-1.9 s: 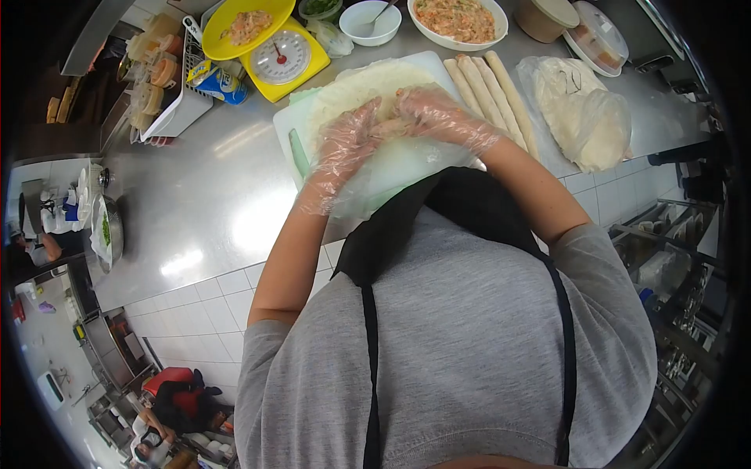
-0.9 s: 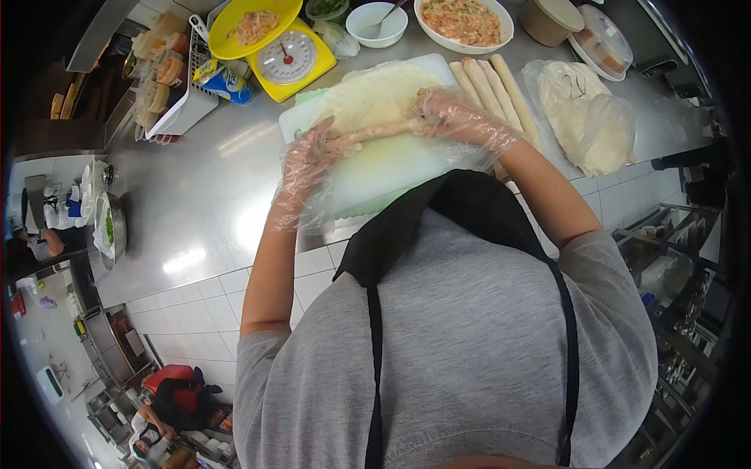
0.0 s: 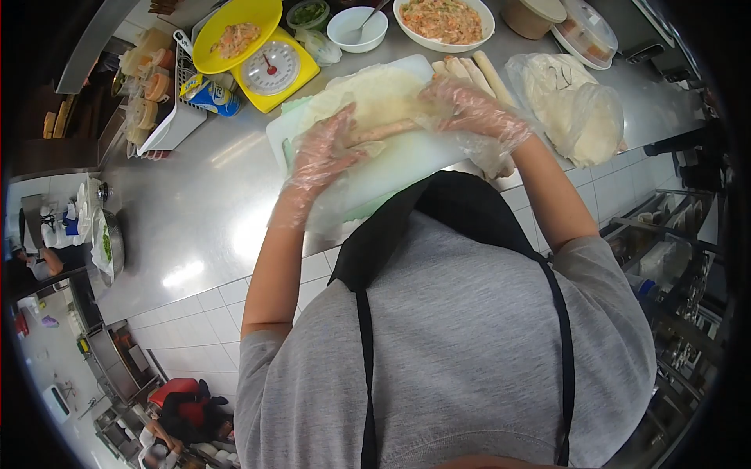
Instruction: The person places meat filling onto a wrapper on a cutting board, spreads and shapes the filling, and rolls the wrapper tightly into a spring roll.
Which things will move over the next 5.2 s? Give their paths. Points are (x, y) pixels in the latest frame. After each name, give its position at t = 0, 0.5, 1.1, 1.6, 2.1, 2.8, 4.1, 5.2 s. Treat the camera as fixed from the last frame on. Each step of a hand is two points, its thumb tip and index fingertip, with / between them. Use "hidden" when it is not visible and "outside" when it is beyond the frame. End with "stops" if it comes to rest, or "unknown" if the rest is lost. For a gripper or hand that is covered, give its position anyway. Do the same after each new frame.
spring roll (wrapper with meat filling): (380, 129) (381, 131) (380, 130) (374, 135) (372, 135) (374, 137) (365, 154) (366, 154)
left hand: (361, 155)/(353, 106) (396, 146)/(398, 98) (338, 151)/(326, 99) (355, 156)/(348, 113) (340, 159)/(332, 120) (353, 159)/(356, 120) (311, 186)/(286, 153) (307, 188)/(288, 157)
right hand: (434, 124)/(429, 107) (429, 135)/(420, 114) (451, 133)/(418, 104) (373, 151)/(367, 133) (399, 142)/(395, 126) (400, 142)/(390, 125) (347, 39)/(359, 35) (328, 139)/(331, 126)

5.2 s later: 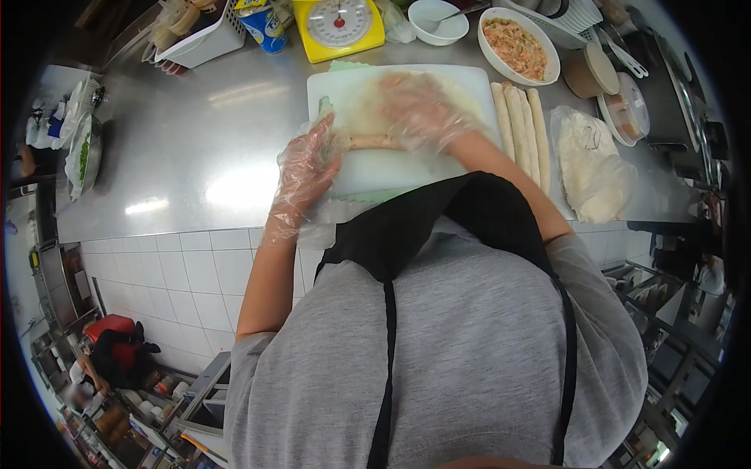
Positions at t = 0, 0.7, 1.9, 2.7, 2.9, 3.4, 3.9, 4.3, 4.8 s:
spring roll (wrapper with meat filling): (411, 142) (412, 142) (419, 142) (420, 143) (424, 142) stops
left hand: (338, 155)/(331, 115) (340, 154)/(332, 114) (381, 153)/(382, 122) (380, 148)/(376, 115) stops
right hand: (380, 114)/(381, 102) (430, 39)/(449, 28) (440, 70)/(447, 64) (442, 109)/(443, 97) (479, 108)/(490, 116) (437, 52)/(453, 50) (489, 151)/(491, 148) (463, 112)/(456, 87) (497, 143)/(505, 148)

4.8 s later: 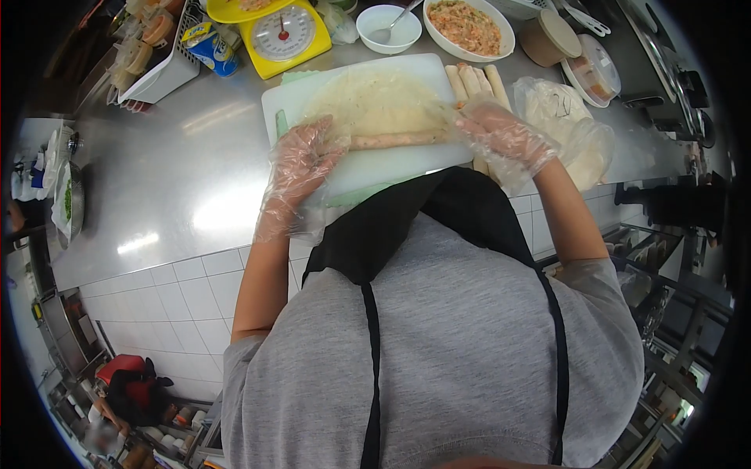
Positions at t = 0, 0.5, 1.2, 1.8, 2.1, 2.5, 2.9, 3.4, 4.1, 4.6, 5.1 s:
spring roll (wrapper with meat filling): (383, 140) (377, 138) (381, 142) (380, 129) (383, 124) (379, 128) (378, 129) (374, 124) (378, 116) (375, 113) (378, 100)
left hand: (340, 151)/(328, 121) (251, 153)/(221, 132) (358, 154)/(366, 118) (332, 138)/(326, 112) (359, 149)/(364, 117) (362, 158)/(368, 123) (361, 162)/(369, 124) (321, 140)/(322, 120) (369, 145)/(371, 101) (327, 133)/(334, 106) (336, 119)/(339, 103)
right hand: (453, 126)/(465, 129) (348, 115)/(332, 97) (403, 148)/(398, 134) (433, 126)/(445, 124) (429, 122)/(429, 117) (384, 159)/(378, 118) (385, 156)/(379, 114) (427, 126)/(426, 112) (403, 129)/(388, 106) (429, 117)/(421, 103) (420, 94)/(424, 87)

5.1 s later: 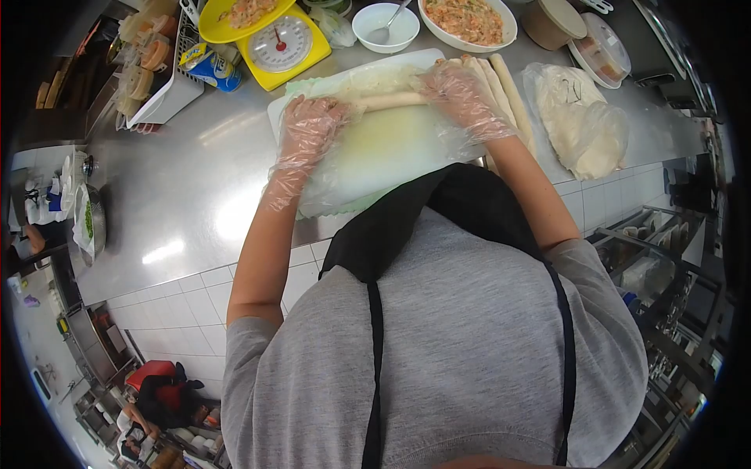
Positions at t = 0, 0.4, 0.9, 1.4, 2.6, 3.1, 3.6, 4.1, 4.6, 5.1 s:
spring roll (wrapper with meat filling): (383, 102) (381, 100) (377, 92) (378, 89) (379, 85) (368, 78) (376, 73) (374, 67) (381, 92) (389, 121)
left hand: (342, 125)/(343, 109) (353, 121)/(356, 103) (332, 105)/(327, 89) (370, 114)/(367, 83) (348, 105)/(354, 90) (341, 71)/(335, 58) (357, 86)/(356, 70) (351, 73)/(345, 61) (364, 106)/(368, 92) (353, 141)/(353, 112)
right hand: (424, 92)/(428, 84) (410, 110)/(395, 88) (421, 86)/(432, 85) (398, 97)/(387, 78) (415, 88)/(408, 76) (404, 78)/(397, 66) (403, 76)/(396, 63) (405, 68)/(403, 55) (405, 96)/(396, 87) (444, 125)/(430, 101)

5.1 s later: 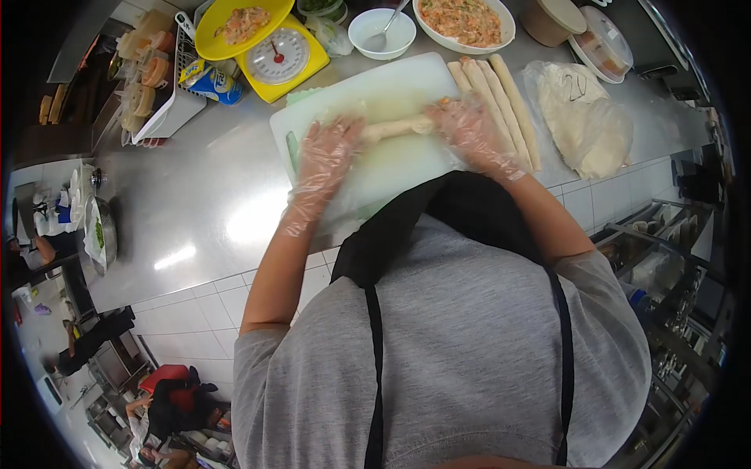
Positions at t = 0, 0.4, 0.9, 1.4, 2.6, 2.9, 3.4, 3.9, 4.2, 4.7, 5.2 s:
spring roll (wrapper with meat filling): (390, 129) (388, 129) (390, 112) (369, 91) (362, 85) (345, 76) (322, 48) (372, 64) (371, 80) (371, 84) (378, 91)
left hand: (356, 150)/(353, 121) (335, 148)/(329, 113) (426, 114)/(408, 83) (405, 92)/(380, 55) (407, 87)/(391, 58) (418, 85)/(394, 70) (374, 2)/(333, 15) (342, 104)/(360, 90) (408, 131)/(391, 96) (408, 98)/(388, 70) (413, 103)/(404, 79)
right hand: (445, 131)/(430, 107) (452, 129)/(443, 90) (427, 109)/(424, 78) (396, 139)/(383, 81) (393, 112)/(364, 76) (376, 99)/(358, 62) (385, 73)/(358, 112) (363, 3)/outside (342, 93)/(341, 45) (402, 124)/(388, 85) (393, 93)/(390, 73)

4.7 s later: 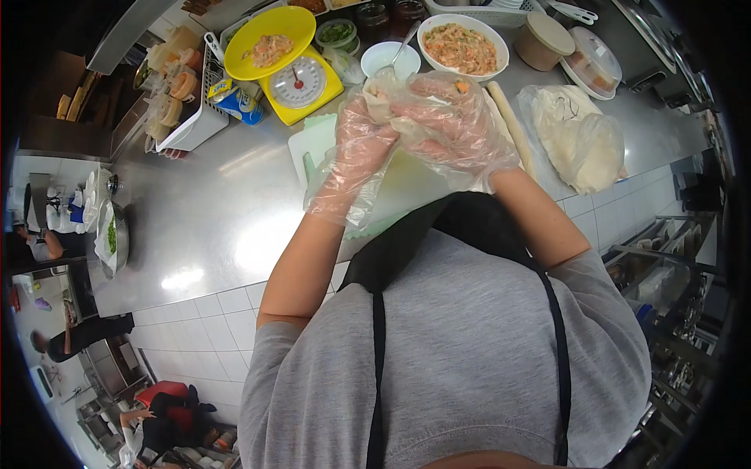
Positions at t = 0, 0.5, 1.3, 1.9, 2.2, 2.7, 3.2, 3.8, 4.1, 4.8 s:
spring roll (wrapper with meat filling): (381, 106) (387, 111) (389, 107) (387, 110) (385, 107) (377, 109) (396, 141) (390, 132) (395, 137) (522, 131)
left hand: (412, 118)/(395, 94) (416, 122)/(409, 103) (422, 121)/(407, 92) (417, 117)/(405, 92) (424, 111)/(412, 89) (413, 83)/(395, 85) (239, 109)/(238, 108) (381, 157)/(371, 116) (369, 149)/(383, 118) (496, 74)/(534, 68)
right hand: (407, 140)/(395, 105) (399, 109)/(397, 94) (413, 124)/(401, 95) (417, 129)/(391, 100) (416, 143)/(389, 105) (420, 125)/(391, 66) (428, 157)/(413, 109) (408, 147)/(398, 115) (424, 141)/(409, 122) (544, 161)/(550, 145)

